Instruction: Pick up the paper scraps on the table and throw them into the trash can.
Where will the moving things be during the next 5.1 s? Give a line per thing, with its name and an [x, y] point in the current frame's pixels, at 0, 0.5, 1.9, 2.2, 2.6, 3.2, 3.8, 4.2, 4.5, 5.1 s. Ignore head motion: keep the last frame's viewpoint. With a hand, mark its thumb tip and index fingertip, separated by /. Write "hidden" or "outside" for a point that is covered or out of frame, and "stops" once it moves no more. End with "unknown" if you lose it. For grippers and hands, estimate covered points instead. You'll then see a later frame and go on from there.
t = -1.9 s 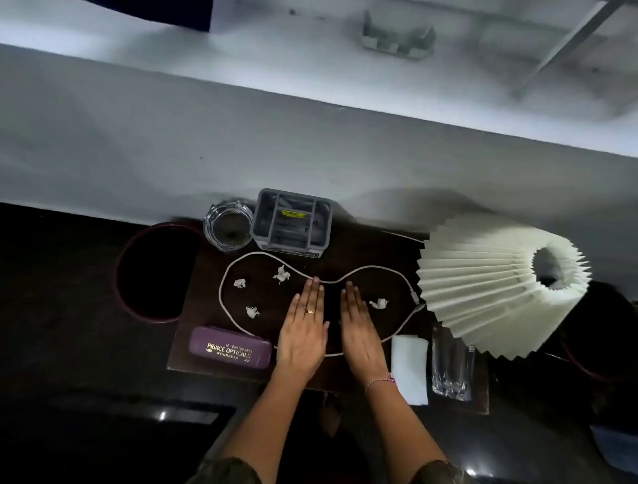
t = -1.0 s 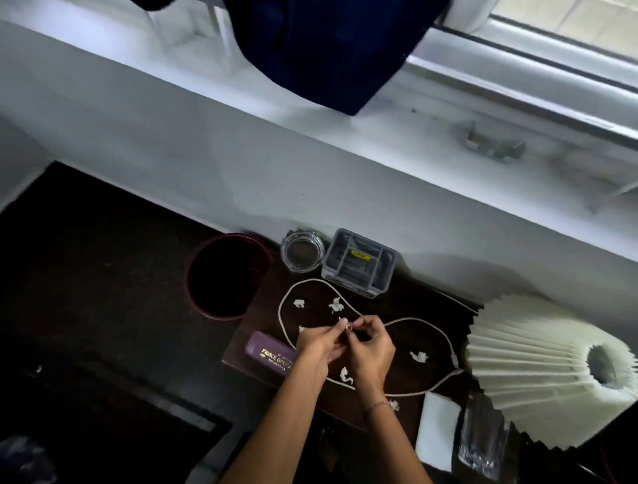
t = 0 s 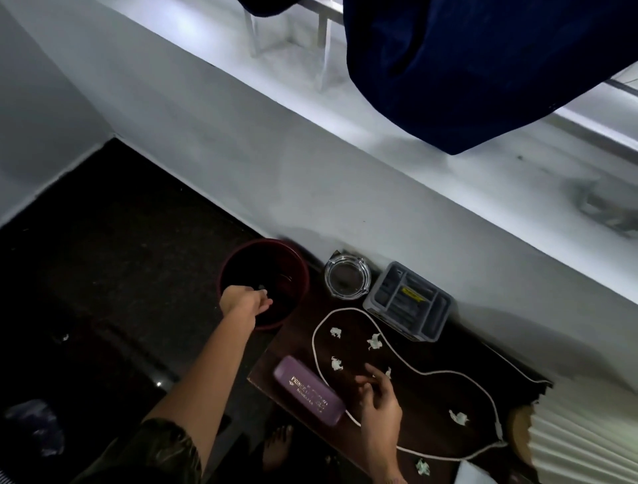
crumpled white paper scrap: [459, 418] [456, 417] [330, 365] [304, 343] [274, 292] hidden hidden hidden hidden hidden
crumpled greenish-white paper scrap: [423, 466] [423, 466] [423, 466] [423, 466] [423, 466] [423, 466] [415, 465] [398, 421] [347, 366] [272, 288]
left hand: [264, 297]/[260, 294] [292, 318]/[291, 314] [331, 356]/[330, 359] [306, 340]/[306, 340] [270, 289]/[269, 290] [297, 329]/[299, 333] [323, 356]/[321, 357] [336, 365]/[334, 364] [348, 360]/[348, 363] [275, 296]/[273, 291]
right hand: [366, 387]/[363, 365] [453, 423]/[463, 407] [334, 363]/[344, 369] [319, 346]/[315, 342] [319, 350]/[309, 338] [391, 408]/[396, 394] [418, 469]/[416, 462] [396, 425]/[402, 422] [348, 375]/[359, 379] [331, 363]/[329, 357]

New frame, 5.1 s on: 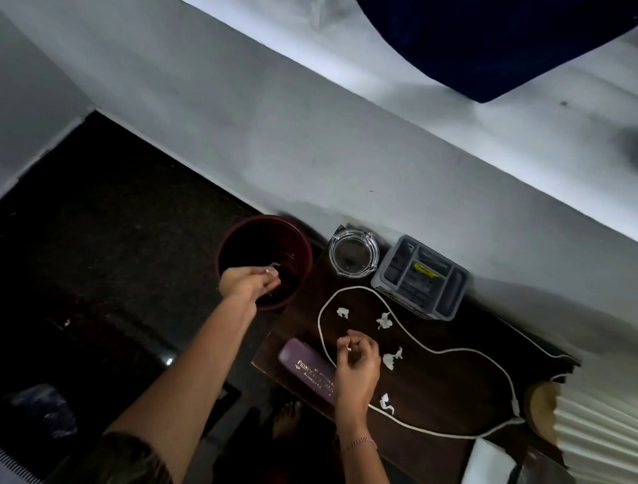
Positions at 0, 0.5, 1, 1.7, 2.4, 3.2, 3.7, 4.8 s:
crumpled white paper scrap: [386, 403] [385, 402] [385, 402] [362, 367] hidden hidden hidden hidden
crumpled white paper scrap: [391, 358] [391, 358] [391, 358] [391, 358] [391, 358] [388, 362] [381, 374] [267, 267]
left hand: [276, 277]/[273, 272] [270, 263]/[261, 270] [294, 317]/[290, 317] [330, 351]/[325, 352] [282, 317]/[280, 308] [283, 300]/[285, 298] [309, 330]/[312, 327] [268, 272]/[258, 269]
right hand: [339, 346]/[337, 341] [373, 359]/[373, 351] [384, 402]/[398, 398] [363, 371]/[369, 369] [324, 344]/[331, 319] [384, 366]/[385, 346] [381, 378]/[371, 373] [324, 323]/[316, 311]

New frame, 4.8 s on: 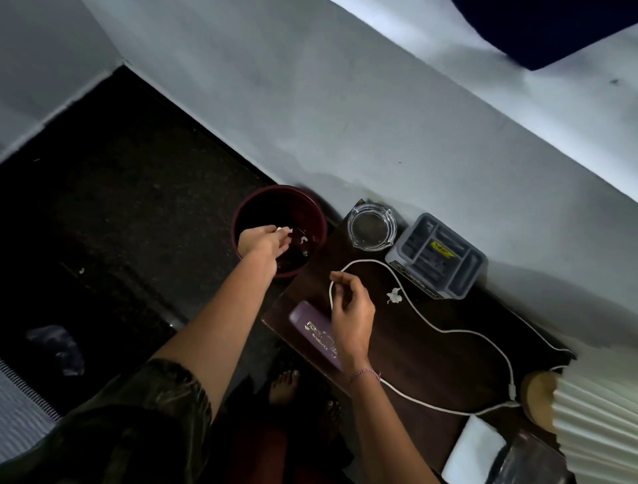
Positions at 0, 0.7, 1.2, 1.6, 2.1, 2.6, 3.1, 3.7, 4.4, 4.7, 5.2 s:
crumpled white paper scrap: [394, 295] [392, 296] [385, 310] [355, 281] [319, 275] [289, 228] hidden hidden hidden hidden hidden
crumpled white paper scrap: [353, 314] [353, 314] [353, 314] [353, 314] [352, 315] [351, 316] [350, 317] [341, 299] [284, 253] [274, 240] hidden
crumpled white paper scrap: [355, 283] [355, 283] [355, 283] [355, 283] [355, 283] [355, 283] [355, 283] [355, 283] [355, 283] [354, 283] [359, 295]
left hand: [289, 233]/[278, 231] [292, 247]/[295, 254] [297, 264]/[299, 265] [338, 281]/[338, 283] [327, 281]/[325, 278] [293, 238]/[276, 231] [281, 270]/[278, 265] [324, 286]/[323, 288] [285, 255]/[282, 249] [275, 235]/[260, 236] [278, 255]/[271, 254]
right hand: [338, 288]/[332, 275] [385, 303]/[392, 283] [389, 314]/[379, 301] [353, 288]/[365, 286] [334, 290]/[373, 256] [349, 296]/[363, 268] [347, 325]/[344, 309] [341, 301]/[344, 298] [336, 290]/[341, 272] [344, 287]/[344, 271] [349, 294]/[339, 280]

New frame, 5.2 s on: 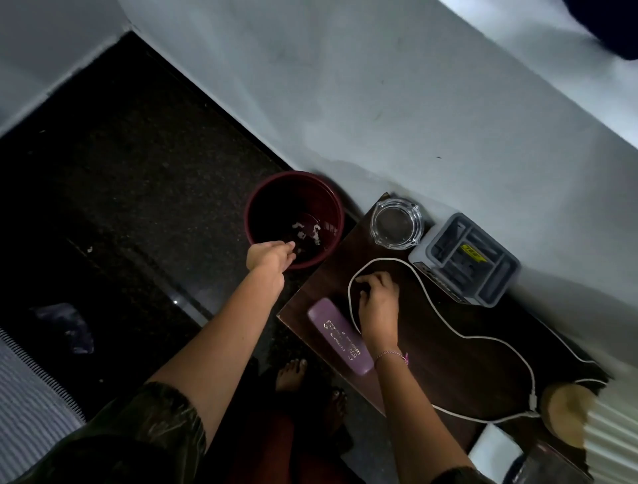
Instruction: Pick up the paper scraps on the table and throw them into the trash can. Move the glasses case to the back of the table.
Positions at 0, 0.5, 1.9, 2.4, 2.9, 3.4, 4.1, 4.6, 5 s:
crumpled white paper scrap: [379, 295] [384, 308] [354, 271] [302, 225] hidden hidden hidden hidden hidden
purple glasses case: [340, 336] [340, 336] [340, 336] [340, 336] [340, 336] [342, 338] [504, 364] [516, 342] [528, 342]
left hand: [296, 250]/[289, 248] [323, 259]/[318, 253] [351, 269]/[351, 266] [292, 225]/[292, 216] [297, 280]/[304, 274] [301, 315]/[306, 301] [468, 342]/[463, 327] [491, 334]/[490, 314] [491, 367]/[517, 337]
right hand: [369, 294]/[359, 278] [388, 314]/[384, 303] [397, 304]/[409, 282] [388, 306]/[394, 285] [403, 354]/[408, 342] [370, 381]/[372, 364] [534, 411]/[538, 399] [535, 380]/[516, 378] [510, 391]/[544, 364]

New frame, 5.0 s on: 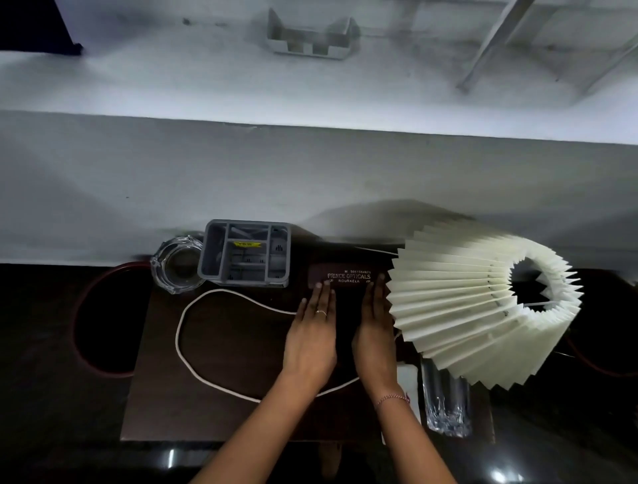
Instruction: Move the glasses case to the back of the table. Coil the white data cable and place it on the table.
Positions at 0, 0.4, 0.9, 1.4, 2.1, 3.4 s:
purple glasses case: [348, 276] [347, 251] stops
white data cable: [289, 312] [289, 312] [289, 312] [286, 313] [245, 321] [239, 333]
left hand: [329, 324]/[331, 282] [331, 294]/[325, 256] [331, 360]/[340, 316] [307, 421]/[324, 385] [263, 386]/[292, 422] [275, 402]/[283, 396]

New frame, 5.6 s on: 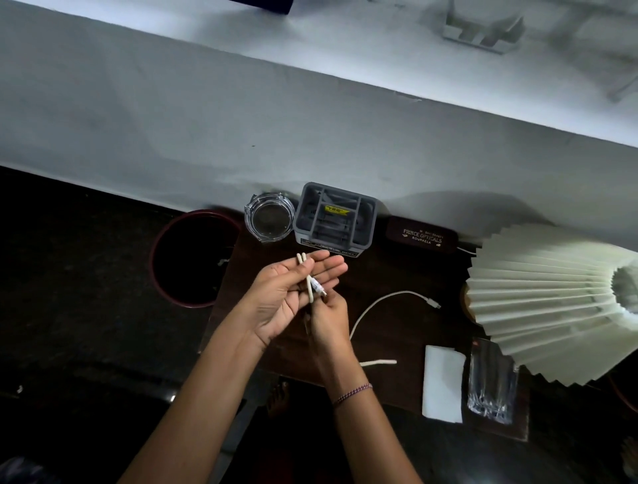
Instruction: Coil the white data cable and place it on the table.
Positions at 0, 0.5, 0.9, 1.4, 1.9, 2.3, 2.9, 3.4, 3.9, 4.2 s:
white data cable: hidden [292, 290] [288, 318] [304, 311] [301, 288] [302, 288] [299, 324] [299, 334] [303, 326] [335, 305]

